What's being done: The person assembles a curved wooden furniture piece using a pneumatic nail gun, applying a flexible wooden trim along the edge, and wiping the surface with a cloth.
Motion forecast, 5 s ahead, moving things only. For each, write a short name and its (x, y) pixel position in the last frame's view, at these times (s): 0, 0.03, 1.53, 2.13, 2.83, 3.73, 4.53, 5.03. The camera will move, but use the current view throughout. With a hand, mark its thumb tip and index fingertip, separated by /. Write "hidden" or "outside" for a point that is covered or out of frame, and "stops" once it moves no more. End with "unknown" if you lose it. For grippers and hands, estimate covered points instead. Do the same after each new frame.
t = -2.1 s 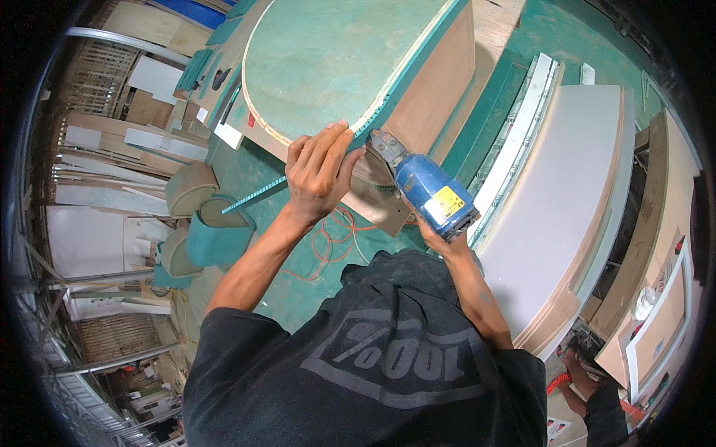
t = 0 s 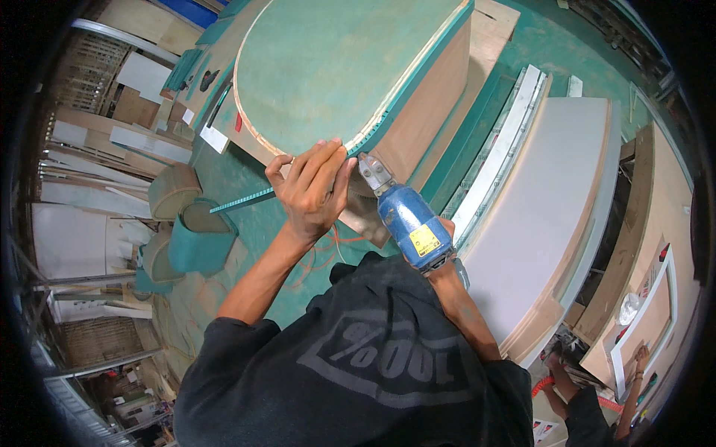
blue pneumatic nail gun: (407, 220) (407, 222) (393, 228) (394, 224) (389, 219) (379, 229) (367, 232) (354, 229)
teal flexible kerfed trim strip: (370, 137) (370, 139) (368, 141) (375, 138) (367, 143) (367, 145) (358, 153) (354, 153)
left hand: (347, 163)/(343, 152) (347, 163)/(342, 153) (340, 161)/(337, 155) (343, 159)/(339, 154) (336, 161)/(329, 154) (338, 162)/(332, 158) (329, 163)/(323, 158) (322, 162)/(315, 155)
right hand: (394, 235)/(400, 220) (396, 233)/(399, 221) (381, 239)/(387, 226) (376, 243)/(389, 218) (376, 242)/(382, 238) (360, 243)/(373, 225) (345, 245)/(360, 226) (339, 243)/(346, 237)

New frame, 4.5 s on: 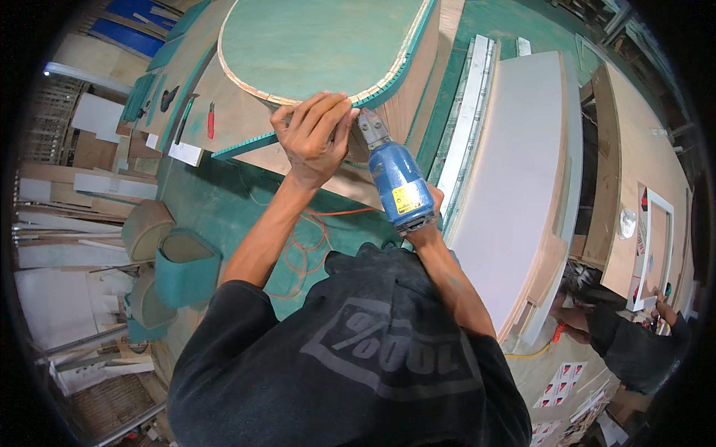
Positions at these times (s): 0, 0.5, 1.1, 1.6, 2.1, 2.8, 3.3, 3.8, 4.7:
blue pneumatic nail gun: (397, 179) (384, 178) (377, 180) (379, 184) (373, 181) (386, 187) (390, 194) (391, 185) (383, 186)
teal flexible kerfed trim strip: (383, 95) (379, 96) (372, 100) (372, 100) (375, 98) (370, 103) (370, 104) (371, 100) (365, 104)
left hand: (351, 111)/(349, 103) (343, 112)/(339, 103) (342, 112)/(338, 106) (345, 115)/(339, 106) (338, 116)/(334, 107) (340, 112)/(337, 107) (340, 114)/(337, 109) (337, 112)/(335, 105) (336, 112)/(327, 105)
right hand: (377, 198)/(389, 175) (370, 198)/(377, 189) (345, 211)/(372, 176) (356, 201)/(373, 179) (358, 198)/(365, 189) (355, 199)/(371, 194) (364, 200)/(373, 195) (360, 201)/(374, 192) (363, 199)/(356, 177)

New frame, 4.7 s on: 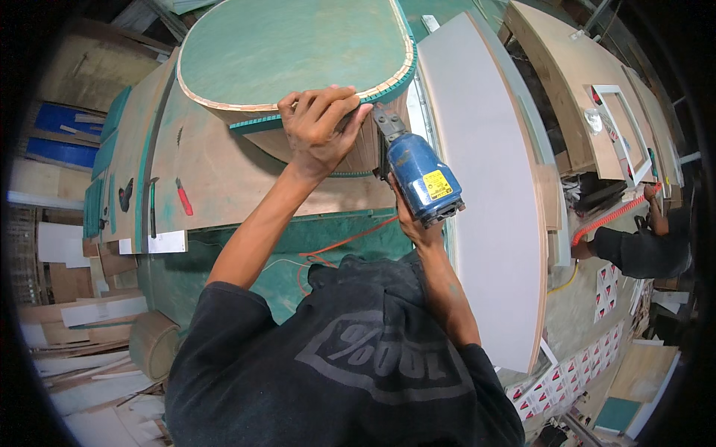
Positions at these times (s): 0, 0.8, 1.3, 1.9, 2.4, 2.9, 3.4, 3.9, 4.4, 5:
blue pneumatic nail gun: (417, 172) (398, 173) (389, 178) (389, 181) (383, 180) (381, 172) (378, 180) (377, 177) (369, 174) (371, 175)
left hand: (363, 108)/(357, 101) (354, 109)/(345, 103) (353, 110)/(346, 99) (347, 115)/(349, 98) (346, 115)/(347, 96) (347, 110)/(342, 98) (348, 111)/(342, 99) (344, 109)/(339, 98) stops
right hand: (401, 195)/(390, 174) (376, 197)/(383, 190) (363, 201)/(375, 193) (352, 219)/(376, 194) (351, 210)/(373, 197) (358, 198)/(369, 195) (349, 200)/(364, 186) (355, 202)/(364, 192) (344, 197)/(360, 184) (350, 194)/(358, 187)

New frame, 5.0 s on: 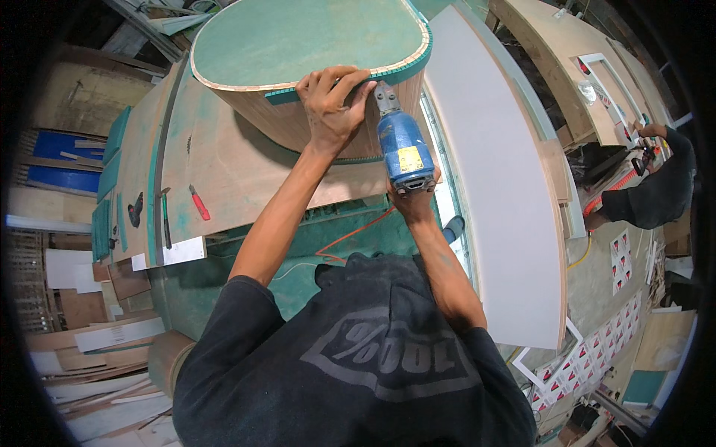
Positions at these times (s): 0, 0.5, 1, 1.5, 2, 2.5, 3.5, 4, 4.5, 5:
blue pneumatic nail gun: (403, 144) (390, 140) (371, 155) (379, 152) (369, 151) (361, 158) (364, 151) (361, 155) (355, 155) (352, 159)
teal flexible kerfed trim strip: (412, 69) (411, 68) (405, 73) (405, 72) (398, 75) (397, 77) (396, 75) (393, 77) stops
left hand: (373, 86)/(367, 76) (363, 84)/(356, 74) (350, 90)/(346, 79) (353, 87)/(349, 79) (343, 89)/(342, 81) (344, 90)/(343, 83) (343, 89)/(342, 81) (332, 90)/(328, 81) stops
right hand: (384, 164)/(392, 156) (364, 171)/(378, 157) (347, 185)/(368, 159) (347, 177)/(368, 157) (338, 172)/(352, 164) (333, 174)/(349, 164) (339, 170)/(347, 165) (332, 176)/(343, 167) (334, 171)/(338, 166) (325, 174)/(337, 170)

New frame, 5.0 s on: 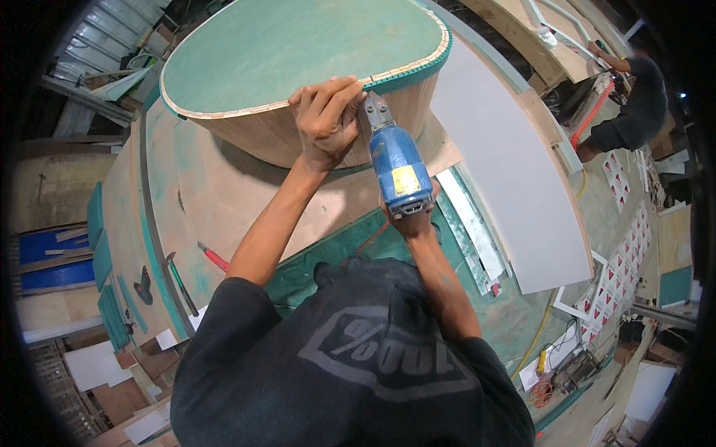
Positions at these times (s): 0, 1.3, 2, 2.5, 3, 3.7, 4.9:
blue pneumatic nail gun: (397, 162) (387, 161) (374, 162) (367, 159) (369, 160) (364, 165) (361, 160)
teal flexible kerfed trim strip: (426, 72) (423, 73) (421, 73) (414, 77) stops
left hand: (361, 95)/(359, 84) (348, 97)/(346, 89) (328, 106)/(319, 93) (329, 106)/(321, 92) (334, 101)/(324, 94) (337, 101)/(325, 94) (325, 107)/(314, 95)
right hand: (373, 185)/(385, 178) (367, 189)/(370, 181) (350, 193)/(363, 177) (350, 187)/(356, 183) (352, 185)/(355, 174) (346, 187)/(350, 176) (344, 188)/(349, 175)

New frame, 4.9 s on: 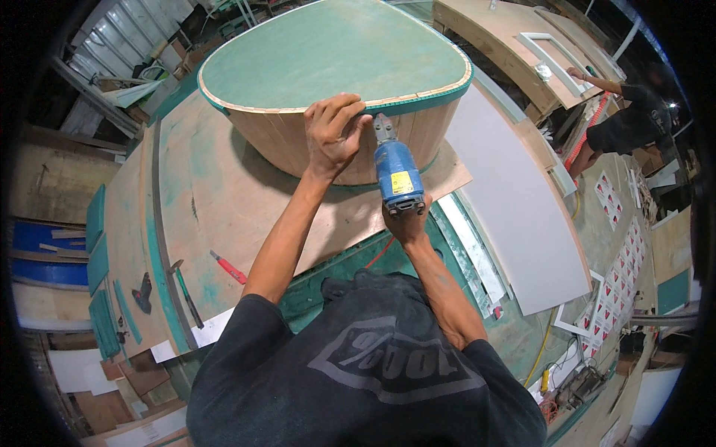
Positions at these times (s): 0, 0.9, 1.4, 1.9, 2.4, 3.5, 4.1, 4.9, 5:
blue pneumatic nail gun: (396, 169) (394, 166) (385, 166) (383, 169) (386, 165) (380, 170) (379, 171) (452, 215) (459, 232)
left hand: (369, 119)/(363, 106) (368, 114)/(362, 106) (359, 116)/(359, 102) (357, 112)/(360, 102) (359, 121)/(366, 103) (367, 121)/(365, 102) (372, 122)/(365, 101) (389, 110)/(401, 131) (388, 95)/(408, 119)
right hand: (379, 194)/(386, 181) (372, 196)/(380, 181) (367, 194)/(373, 182) (370, 192)/(369, 181) (369, 190)/(373, 185) (362, 189)/(364, 180) (361, 190)/(369, 177) (438, 222)/(445, 220) (446, 236)/(454, 235)

